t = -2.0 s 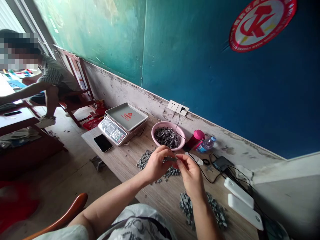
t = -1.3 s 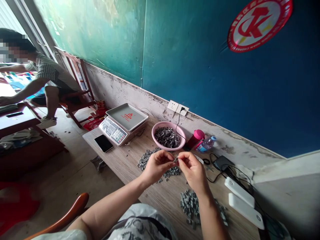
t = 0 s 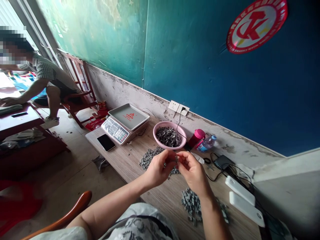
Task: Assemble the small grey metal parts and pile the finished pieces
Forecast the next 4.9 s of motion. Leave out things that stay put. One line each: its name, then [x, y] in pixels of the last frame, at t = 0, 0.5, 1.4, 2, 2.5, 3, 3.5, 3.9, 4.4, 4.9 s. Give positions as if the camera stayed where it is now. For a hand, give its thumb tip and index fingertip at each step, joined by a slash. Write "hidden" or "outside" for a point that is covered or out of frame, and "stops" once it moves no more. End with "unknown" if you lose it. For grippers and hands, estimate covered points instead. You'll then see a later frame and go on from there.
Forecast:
small grey metal assembly: [177, 158] [176, 160] [177, 166] [175, 166] [173, 166] [170, 168] [169, 168] [175, 179] [192, 196] hidden
left hand: [176, 163]/[177, 159] [174, 163]/[174, 162] [176, 169]/[179, 166] [175, 168]/[174, 166] [174, 168]/[173, 165] [171, 169]/[172, 167] [168, 167]/[169, 168] [174, 179]/[175, 178] [169, 197]/[170, 195] [161, 180]/[162, 180]
right hand: [177, 162]/[177, 155] [178, 165]/[178, 155] [178, 166]/[181, 160] [178, 164]/[181, 160] [178, 166]/[177, 164] [174, 167]/[174, 167] [171, 168]/[171, 167] [177, 177]/[179, 177] [192, 194]/[191, 194] [188, 182]/[187, 182]

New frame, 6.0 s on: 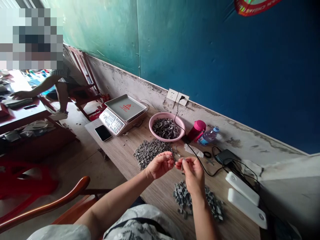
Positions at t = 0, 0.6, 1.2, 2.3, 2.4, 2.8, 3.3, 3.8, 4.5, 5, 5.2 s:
left hand: [171, 156]/[172, 155] [175, 160]/[176, 156] [178, 161]/[177, 162] [176, 157]/[175, 156] [176, 157]/[174, 157] [178, 161]/[174, 158] [177, 163]/[176, 157] [176, 166]/[177, 148] [179, 163]/[179, 160] [184, 172]/[182, 165] [183, 172]/[180, 165]
right hand: [182, 159]/[185, 160] [180, 161]/[177, 159] [182, 163]/[181, 161] [181, 164]/[180, 164] [181, 164]/[180, 164] [181, 164]/[181, 164] [183, 164]/[180, 164] [182, 166]/[180, 161] [182, 157]/[180, 159] [187, 167]/[186, 168] [183, 166]/[183, 168]

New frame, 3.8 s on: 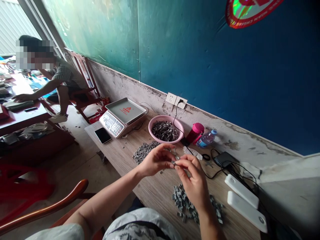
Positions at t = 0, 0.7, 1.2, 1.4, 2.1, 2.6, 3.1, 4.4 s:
left hand: [174, 166]/[176, 149] [177, 163]/[178, 161] [182, 172]/[180, 166] [181, 172]/[178, 165] [181, 175]/[178, 169] [177, 163]/[178, 161] [177, 164]/[175, 156] [174, 162]/[173, 165]
right hand: [180, 166]/[178, 162] [180, 158]/[179, 160] [185, 167]/[184, 169] [182, 167]/[181, 169] [178, 167]/[181, 167] [176, 161]/[179, 159] [177, 160]/[177, 157] [181, 161]/[180, 160]

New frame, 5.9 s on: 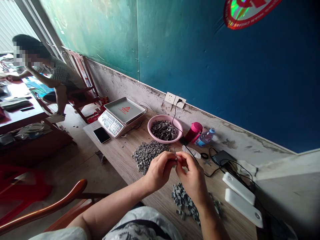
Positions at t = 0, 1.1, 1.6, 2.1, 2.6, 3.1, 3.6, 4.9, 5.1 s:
small grey metal part: [177, 158] [176, 164] [175, 163] [175, 162] [175, 163] [171, 180] [186, 190] hidden hidden
tiny metal insert: hidden hidden hidden hidden hidden hidden hidden [171, 165] [175, 159]
left hand: [173, 162]/[177, 159] [177, 168]/[180, 164] [175, 165]/[176, 162] [174, 163]/[174, 161] [176, 163]/[173, 163] [170, 181]/[172, 181] [159, 179]/[161, 177] [173, 164]/[172, 165] [176, 158]/[174, 159]
right hand: [179, 161]/[177, 154] [178, 164]/[179, 155] [177, 162]/[179, 157] [180, 162]/[179, 157] [178, 164]/[178, 160] [172, 179]/[173, 178] [186, 190]/[186, 190] [181, 168]/[180, 168] [182, 167]/[182, 165]

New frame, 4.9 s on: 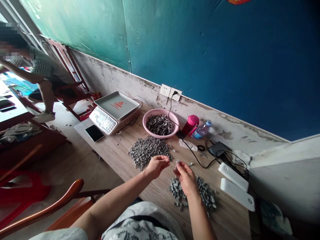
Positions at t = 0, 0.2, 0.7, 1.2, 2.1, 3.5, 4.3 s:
small grey metal part: [178, 162] [178, 160] [176, 162] [176, 165] [177, 168] [176, 165] [174, 167]
tiny metal insert: [168, 160] [172, 155] [174, 158] [175, 163] [176, 166] hidden hidden
left hand: [170, 160]/[169, 160] [172, 154]/[171, 156] [172, 160]/[169, 156] [176, 165]/[173, 162] [175, 170]/[174, 156] [175, 166]/[179, 163] [176, 170]/[178, 166]
right hand: [177, 164]/[177, 163] [179, 163]/[178, 161] [177, 167]/[175, 167] [177, 167]/[175, 166] [177, 169]/[176, 172] [180, 163]/[180, 165] [178, 168]/[178, 167]

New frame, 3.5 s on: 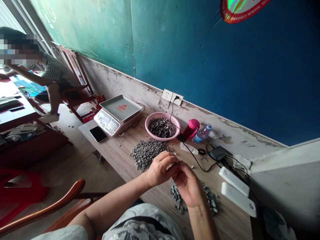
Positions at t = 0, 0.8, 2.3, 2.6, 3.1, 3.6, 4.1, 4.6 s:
left hand: [177, 165]/[181, 162] [179, 168]/[180, 165] [176, 165]/[178, 164] [176, 163]/[176, 159] [172, 159]/[170, 157] [176, 162]/[173, 159] [175, 163]/[174, 158] [175, 165]/[179, 160]
right hand: [182, 162]/[182, 164] [180, 166]/[180, 166] [175, 163]/[175, 165] [179, 161]/[180, 162] [180, 162]/[178, 161] [180, 160]/[179, 160] [180, 162]/[179, 155] [179, 165]/[178, 155]

